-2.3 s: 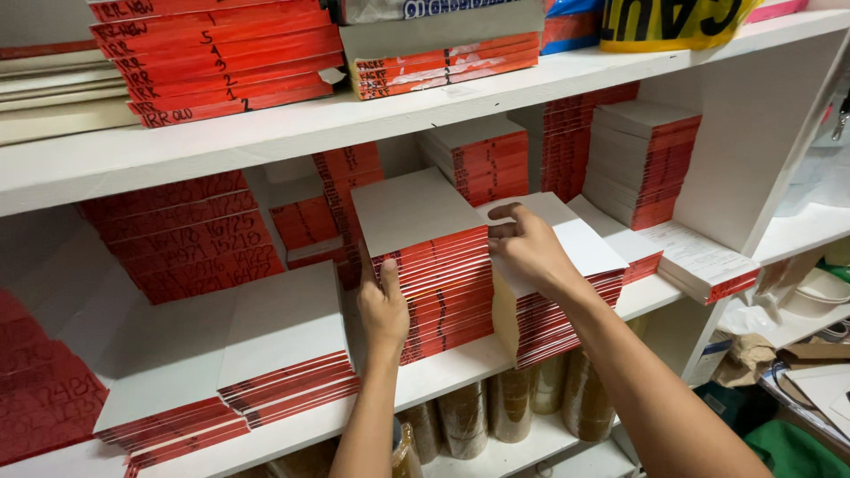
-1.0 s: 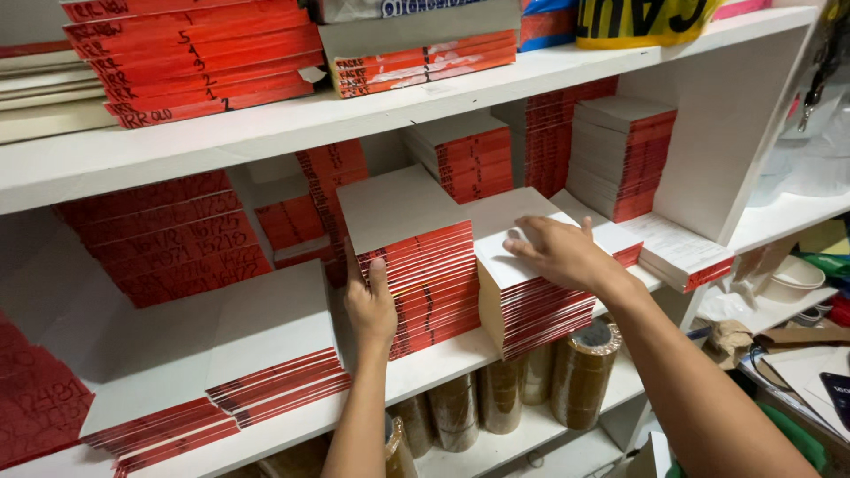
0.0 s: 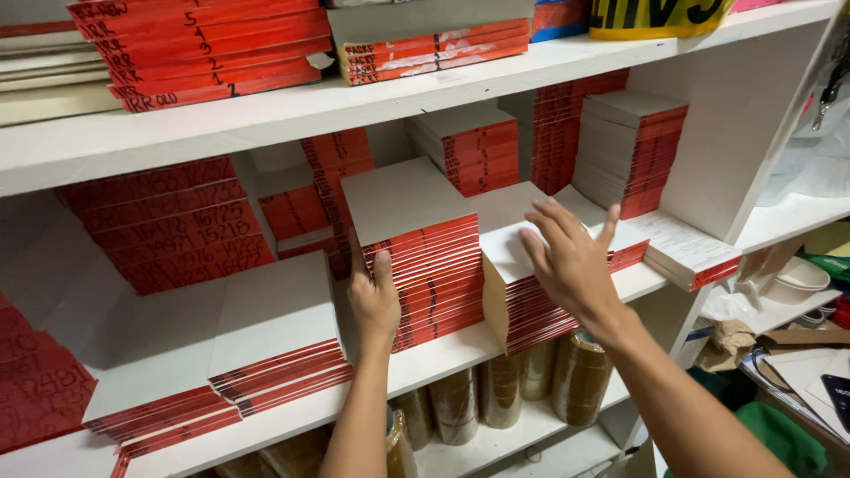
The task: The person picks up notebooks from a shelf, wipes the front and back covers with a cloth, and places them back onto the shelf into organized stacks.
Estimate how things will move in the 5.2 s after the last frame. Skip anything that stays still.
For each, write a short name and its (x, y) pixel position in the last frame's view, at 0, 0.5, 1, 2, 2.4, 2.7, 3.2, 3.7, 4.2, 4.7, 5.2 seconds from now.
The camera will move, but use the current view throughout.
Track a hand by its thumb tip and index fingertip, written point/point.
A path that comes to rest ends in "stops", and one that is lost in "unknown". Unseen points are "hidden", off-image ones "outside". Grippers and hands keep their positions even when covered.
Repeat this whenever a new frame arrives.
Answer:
left hand: (387, 257)/(356, 242) (387, 257)/(358, 246) (382, 264)/(360, 245) (381, 264)/(365, 248) (383, 260)/(357, 251) (495, 353)/(476, 321) (524, 344)/(495, 304) (524, 351)/(496, 317) (524, 349)/(493, 307) (525, 334)/(504, 338) (524, 336)/(494, 303)
right hand: (522, 241)/(526, 225) (523, 308)/(552, 263) (524, 352)/(554, 307) (514, 354)/(588, 311) (562, 313)/(631, 286) (649, 282)/(582, 271) (626, 223)/(560, 260) (581, 218)/(527, 240) (592, 221)/(558, 256) (585, 246)/(584, 280) (580, 271)/(596, 284)

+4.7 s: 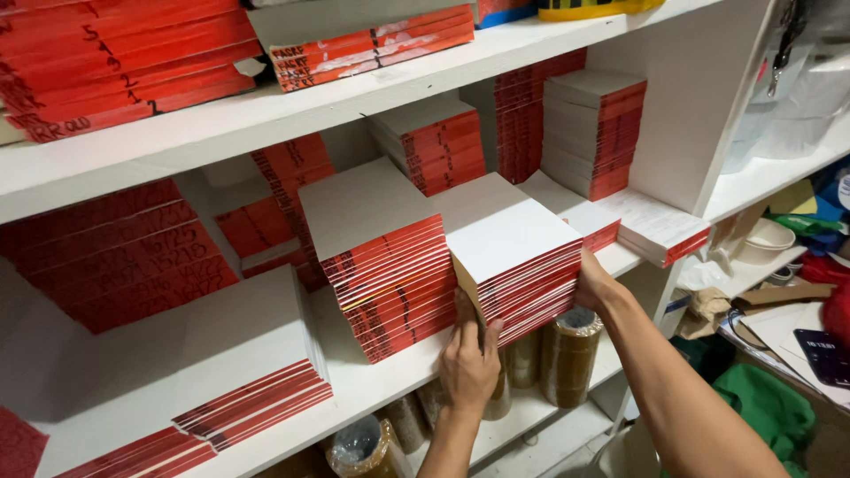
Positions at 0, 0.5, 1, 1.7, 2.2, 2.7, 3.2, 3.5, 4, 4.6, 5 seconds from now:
green cloth: (760, 414) (760, 414) (760, 414) outside outside outside (729, 477) (727, 451) (754, 466) (778, 454) outside
white notebook with red spine: (656, 433) (656, 433) (656, 433) (656, 433) (708, 477) outside outside outside outside outside outside
left hand: (502, 332)/(482, 337) (501, 334)/(469, 303) (499, 336)/(472, 307) outside/(670, 456) outside outside outside outside outside outside outside
right hand: (556, 234)/(557, 268) (553, 259)/(569, 271) (594, 239)/(572, 257) outside/(713, 439) outside/(807, 469) outside outside outside/(675, 432) outside (736, 447)/(745, 421) outside

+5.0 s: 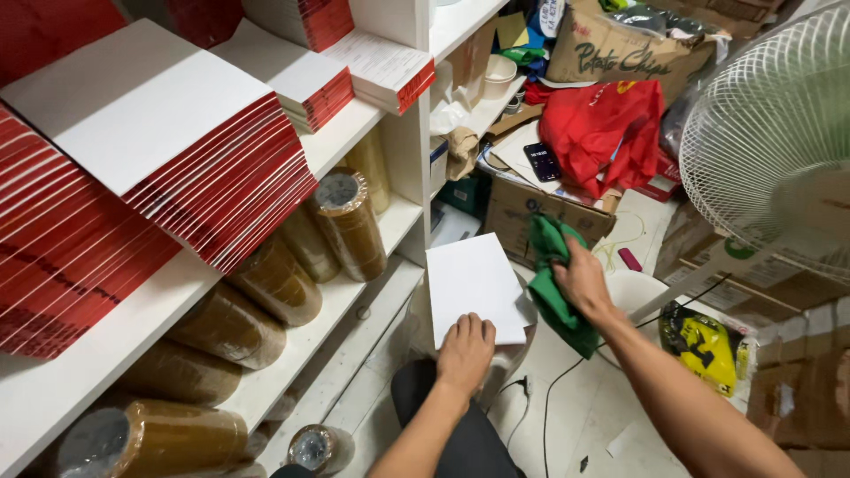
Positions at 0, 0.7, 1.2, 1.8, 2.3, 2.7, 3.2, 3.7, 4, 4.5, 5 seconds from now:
green cloth: (560, 285) (575, 232) (476, 292) (453, 293) (456, 297) (486, 274) (501, 279) (523, 303) (511, 290) (503, 280) (501, 269)
white notebook with red spine: (474, 291) (475, 302) (467, 313) (460, 322) (464, 319) (470, 312) (472, 318) (413, 257) outside (171, 132) (161, 114)
left hand: (487, 342)/(486, 326) (446, 305)/(448, 302) (454, 322)/(451, 312) (451, 319)/(454, 310) (453, 316)/(450, 309) (454, 316)/(452, 311) (456, 331)/(459, 328) (413, 304)/(413, 283) outside (230, 192)/(254, 134) (232, 149)/(222, 102)
right hand: (557, 273)/(561, 241) (590, 218)/(600, 197) (449, 317)/(450, 280) (447, 323)/(435, 298) (449, 324)/(433, 298) (466, 302)/(462, 275) (477, 293)/(469, 267) (508, 280)/(512, 243) (497, 290)/(500, 253) stops

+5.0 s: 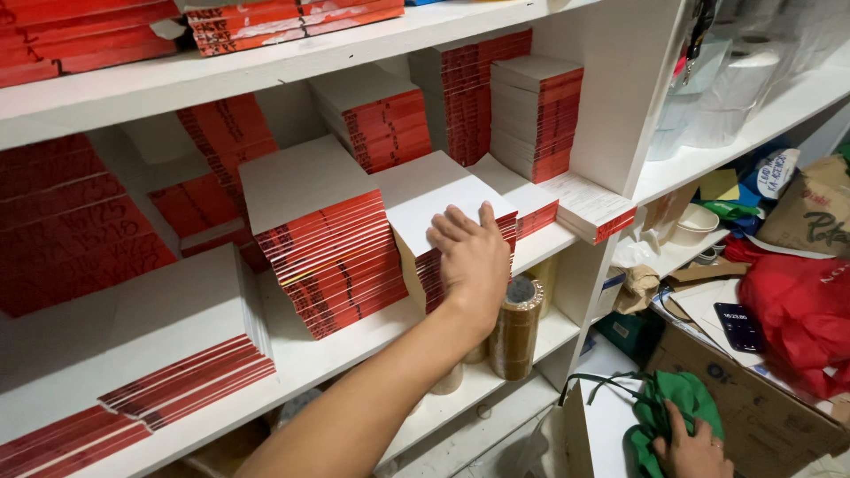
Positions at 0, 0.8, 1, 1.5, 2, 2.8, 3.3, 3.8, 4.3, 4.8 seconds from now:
green cloth: (672, 422) (678, 446) outside (635, 445) (666, 438) (600, 423) (610, 407) (662, 403) (670, 409) outside
white notebook with red spine: (614, 428) (614, 428) (614, 428) (649, 437) (628, 445) (639, 426) (643, 437) (629, 438) (628, 438) (639, 431)
left hand: (484, 244)/(486, 213) (478, 237)/(478, 235) (526, 236)/(515, 207) outside/(592, 474) outside/(598, 477) outside outside/(604, 477) outside outside/(590, 474) outside/(639, 469)
right hand: (656, 443)/(670, 405) (652, 444)/(676, 415) (679, 458)/(689, 423) outside/(619, 416) (645, 436)/(644, 395) (589, 458)/(570, 414) (585, 423)/(579, 382) (636, 403)/(634, 365) (642, 414)/(646, 372) outside

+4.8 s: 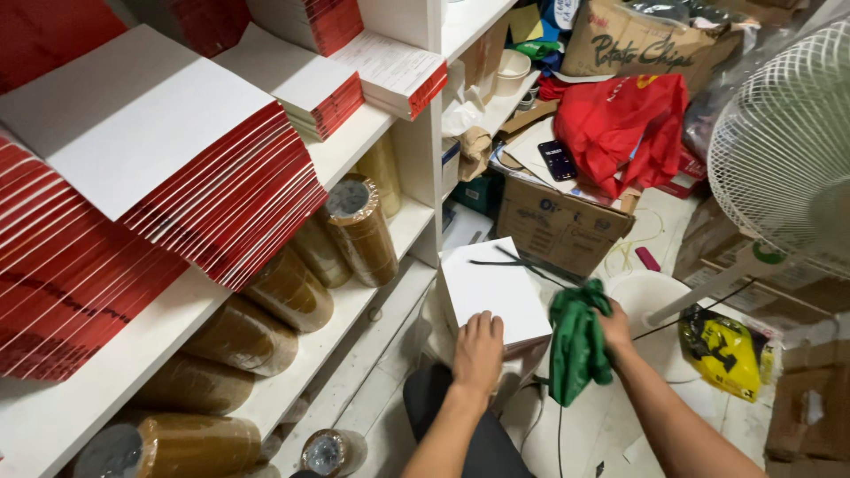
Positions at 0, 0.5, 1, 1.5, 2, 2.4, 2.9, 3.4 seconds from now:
green cloth: (579, 339) (635, 335) (604, 310) (469, 329) (493, 316) (523, 293) (524, 286) (510, 291)
white notebook with red spine: (494, 292) (490, 279) (480, 295) (469, 336) (465, 319) (470, 312) stops
left hand: (500, 344)/(499, 328) (494, 320)/(497, 308) (450, 317)/(451, 313) (446, 349)/(453, 344) (449, 332)/(452, 336) (446, 328)/(450, 331) (446, 328)/(449, 333) (449, 325)/(448, 326)
right hand: (589, 307)/(598, 293) (639, 288)/(639, 268) (604, 299)/(596, 285) (445, 342)/(440, 315) (469, 318)/(465, 308) (500, 288)/(501, 273) (502, 287)/(502, 268) (494, 284)/(484, 276)

